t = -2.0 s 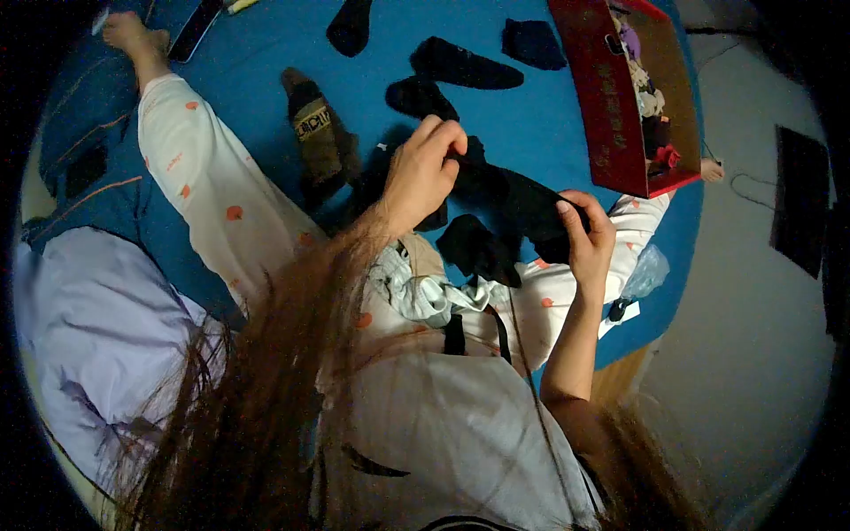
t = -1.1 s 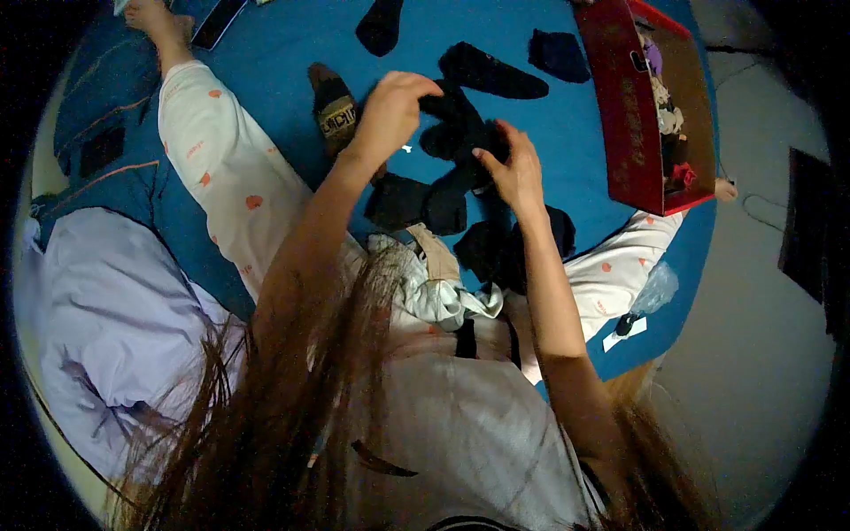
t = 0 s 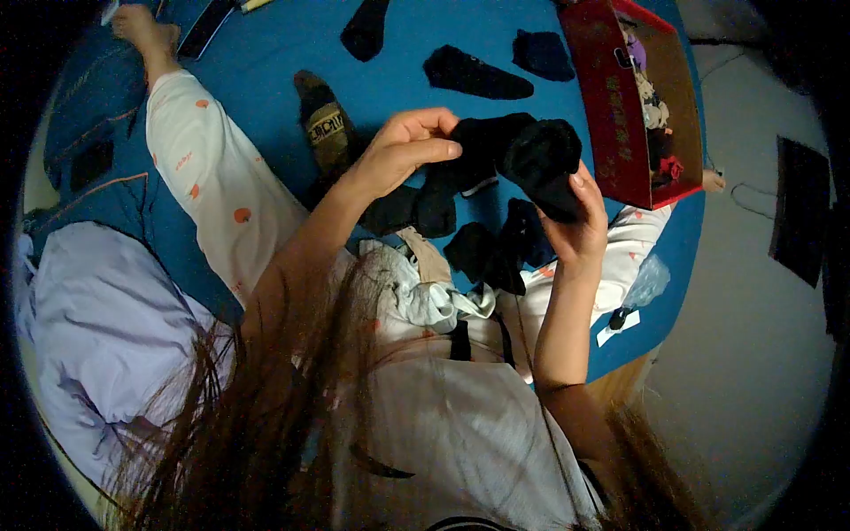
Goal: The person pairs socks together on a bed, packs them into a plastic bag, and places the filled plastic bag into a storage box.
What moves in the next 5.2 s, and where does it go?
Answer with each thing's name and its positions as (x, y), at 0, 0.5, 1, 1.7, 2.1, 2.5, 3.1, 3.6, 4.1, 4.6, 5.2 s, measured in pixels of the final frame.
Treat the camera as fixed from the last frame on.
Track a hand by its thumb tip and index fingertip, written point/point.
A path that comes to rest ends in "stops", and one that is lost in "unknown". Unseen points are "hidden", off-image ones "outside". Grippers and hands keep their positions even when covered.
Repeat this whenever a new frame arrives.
black sock: (545, 162) (583, 162) (520, 155) (500, 176) (500, 177) (497, 180) (515, 175) (515, 179) (507, 178) (494, 177) (525, 162)
black sock: (481, 138) (491, 172) (481, 203) (482, 189) (493, 184) (485, 186) (498, 181) (509, 182) (503, 179) (493, 177) (525, 162)
left hand: (451, 152)/(460, 144) (460, 179)/(496, 147) (471, 185)/(499, 153) (470, 174)/(484, 150) (491, 202)/(496, 153) (478, 186)/(499, 155) (486, 182)/(498, 173) (480, 192)/(494, 174) (482, 177)/(482, 149) (480, 182)/(491, 157) (486, 173)/(484, 160)
right hand: (576, 176)/(555, 146) (578, 147)/(536, 124) (537, 157)/(513, 141) (504, 173)/(508, 151) (509, 176)/(519, 163) (521, 191)/(518, 162) (528, 187)/(538, 173) (513, 192)/(528, 170) (503, 182)/(515, 166) (493, 200)/(514, 164) (524, 179)/(544, 157)

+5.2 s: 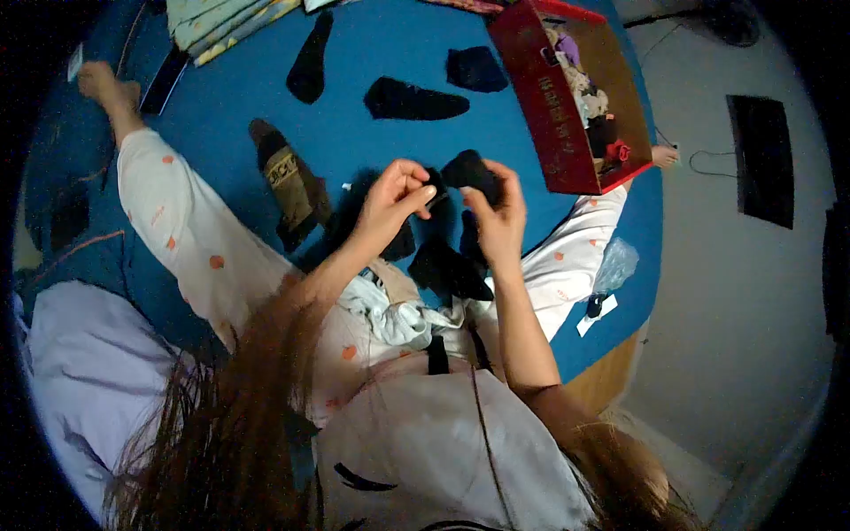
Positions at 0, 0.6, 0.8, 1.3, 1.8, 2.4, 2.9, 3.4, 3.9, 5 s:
black sock: (470, 174) (600, 136) stops
black sock: (470, 174) (600, 136) stops
black sock with white-striped cuff: hidden (424, 194) (424, 194) (420, 190) (441, 164) (449, 136) stops
navy sock: (471, 236) (471, 236) (471, 236) (471, 236) (471, 236) (520, 234) (531, 204) stops
plain black ankle sock: hidden hidden hidden hidden hidden (464, 288) (440, 234) (413, 193) (397, 183) (397, 183)
black sock with white lettering: (446, 268) (446, 268) (446, 268) (446, 268) (446, 268) (469, 281) (448, 240) (452, 272) stops
charcoal sock: (396, 239) (396, 239) (396, 239) (396, 239) (396, 239) (396, 239) (396, 239) (396, 239) (396, 239) (354, 243)
left hand: (430, 191)/(426, 179) (411, 181)/(415, 176) (390, 173)/(392, 168) (402, 222)/(401, 187) (364, 148)/(387, 150) (444, 283)/(450, 255) (402, 205)/(406, 207) (357, 152)/(388, 174) (344, 150)/(335, 134) (341, 201)/(330, 206)
right hand: (466, 190)/(482, 166) (626, 213)/(642, 205) (589, 217)/(591, 209) (442, 208)/(452, 187) (496, 167)/(493, 169) (525, 235)/(517, 234) (473, 240)/(476, 225) (493, 265)/(490, 260) (453, 203)/(458, 185) (401, 240)/(398, 219)

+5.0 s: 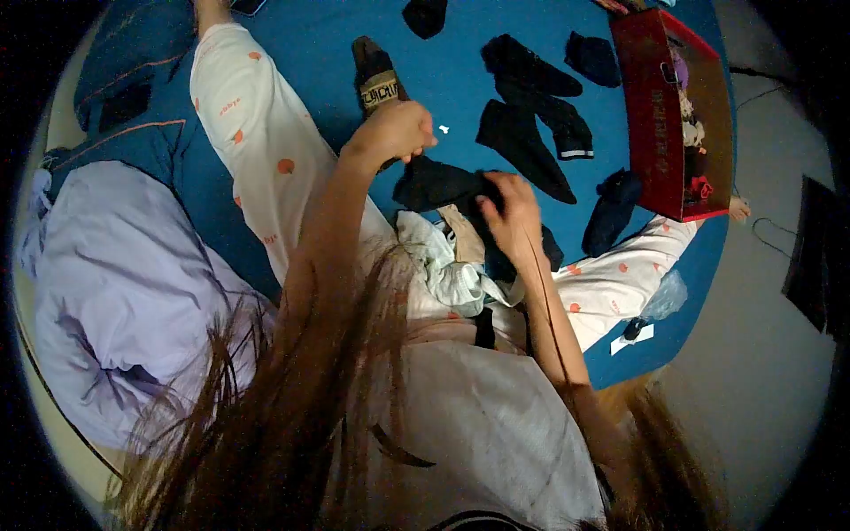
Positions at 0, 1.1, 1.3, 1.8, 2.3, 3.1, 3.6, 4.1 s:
black sock with white-striped cuff: (554, 114) (554, 114) (554, 114) (554, 114) (554, 114) (554, 114) (551, 112) (598, 199)
plain black ankle sock: (521, 146) (521, 146) (521, 146) (537, 150) (532, 120) stops
black sock with white lettering: (531, 252) (531, 252) (531, 252) (531, 252) (531, 252) (604, 265) (601, 229) (601, 229)
charcoal sock: (445, 186) (528, 174) (502, 187) stops
left hand: (437, 142)/(422, 144) (481, 136)/(485, 134) (471, 164)/(473, 155) (495, 125)/(482, 117) (466, 102)/(483, 100) (478, 168)/(488, 151) (477, 127)/(476, 125) (541, 187)/(561, 148)
right hand: (488, 199)/(492, 177) (595, 206)/(586, 202) (555, 221)/(544, 217) (559, 193)/(565, 186) (591, 206)/(588, 182) (595, 258)/(600, 260) (577, 134)/(590, 126) (635, 194)/(620, 179)

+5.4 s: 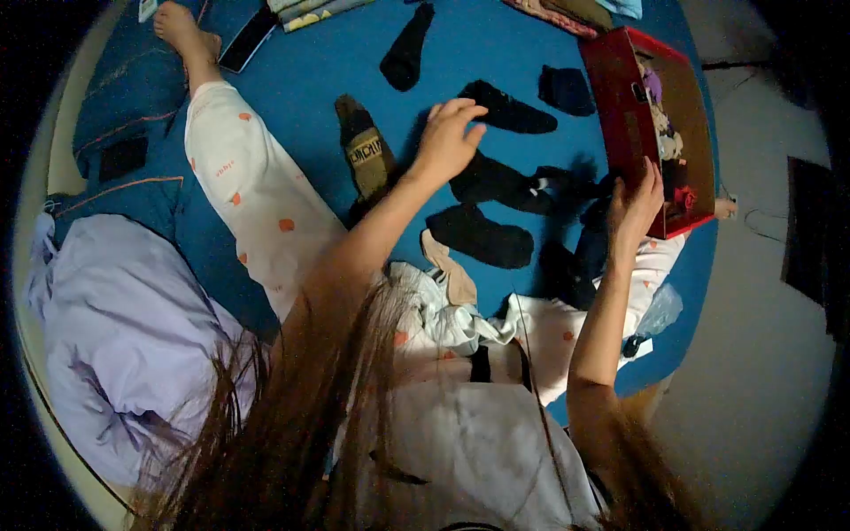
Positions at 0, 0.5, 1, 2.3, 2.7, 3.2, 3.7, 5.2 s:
black ankle sock with small logo: (509, 109) (502, 122) (548, 162) hidden (510, 106) stops
black crew sock: (406, 50) (406, 50) (406, 50) (488, 82) (488, 146) (513, 193) (475, 130) (426, 68)
olive sock with lettering: (364, 150) (364, 150) (364, 150) (364, 150) (364, 150) (364, 150) (364, 150) (362, 122)
left hand: (482, 127)/(480, 109) (484, 110)/(485, 99) (497, 121)/(509, 105) (412, 47)/(430, 44) (440, 150)/(465, 111) (498, 201)/(519, 179) (453, 114)/(479, 94) (365, 88)/(356, 67)
right hand: (622, 174)/(639, 161) (524, 134)/(521, 114) (604, 183)/(592, 188) (576, 151)/(570, 135) (576, 158)/(569, 146) (550, 173)/(534, 162) (504, 143)/(496, 142) (492, 254)/(500, 235)

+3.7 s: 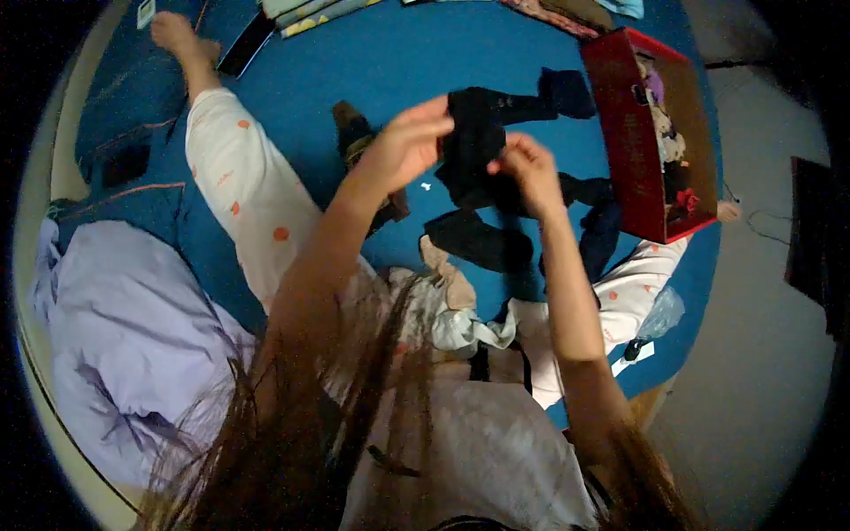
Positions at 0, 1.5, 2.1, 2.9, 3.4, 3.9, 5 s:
black sock with white-striped cuff: (579, 190) (579, 190) (579, 190) (592, 182) (548, 149) (557, 155) (557, 155)
navy sock: (599, 236) (599, 236) (599, 236) (599, 236) (599, 236) (599, 236) (600, 211)
black sock with white lettering: (565, 283) (565, 283) (545, 308) (508, 234) (506, 225) (513, 252) (426, 155)
black crew sock: (473, 135) (423, 73) stops
olive sock with lettering: (356, 145) (357, 127) (348, 121) stops
left hand: (448, 122)/(475, 100) (362, 94)/(353, 74) (521, 284)/(533, 258) (507, 225)/(509, 218) (487, 221)/(499, 205) (484, 221)/(485, 203) (488, 181)/(497, 163)
right hand: (502, 148)/(494, 147) (490, 261)/(497, 242) (548, 316)/(551, 314) (603, 193)/(619, 179) (541, 161)/(534, 144) (532, 266)/(527, 264) (595, 232)/(600, 209)

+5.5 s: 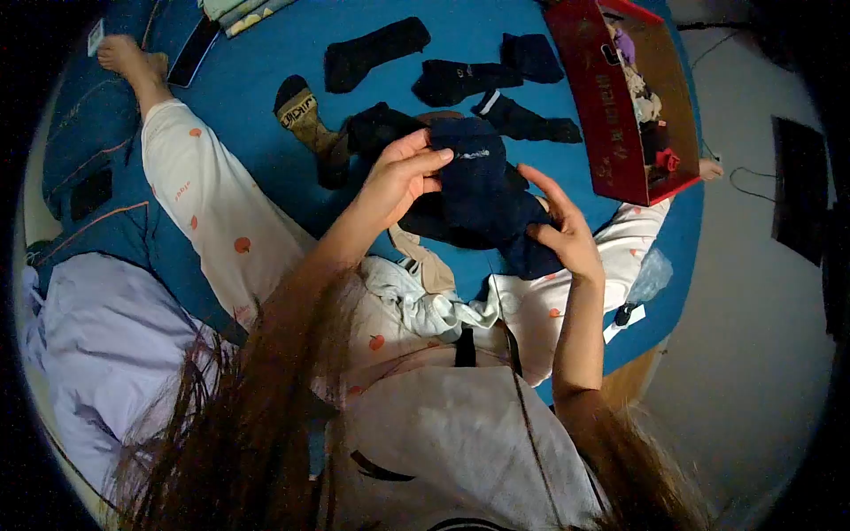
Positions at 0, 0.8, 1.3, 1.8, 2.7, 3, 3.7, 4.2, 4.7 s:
navy sock: (491, 196) (478, 168) (487, 192) (498, 220) (498, 220) (509, 211) (483, 220) (482, 234) (501, 274)
navy sock: (531, 57) (555, 54) (563, 197) (510, 230) (484, 183) (481, 182) (454, 186) (471, 203) (491, 248)
left hand: (447, 150)/(462, 132) (431, 153)/(440, 128) (484, 177)/(498, 152) (453, 228)/(459, 207) (440, 150)/(439, 136) (436, 175)/(423, 161) (423, 187)/(435, 173) (442, 198)/(448, 186) (493, 270)/(496, 232)
right hand: (534, 234)/(523, 172) (601, 61)/(584, 61) (639, 194)/(628, 168) (576, 220)/(560, 223) (546, 198)/(561, 187) (526, 206)/(542, 191) (467, 228)/(484, 202) (487, 213)/(503, 209) (506, 274)/(509, 252)

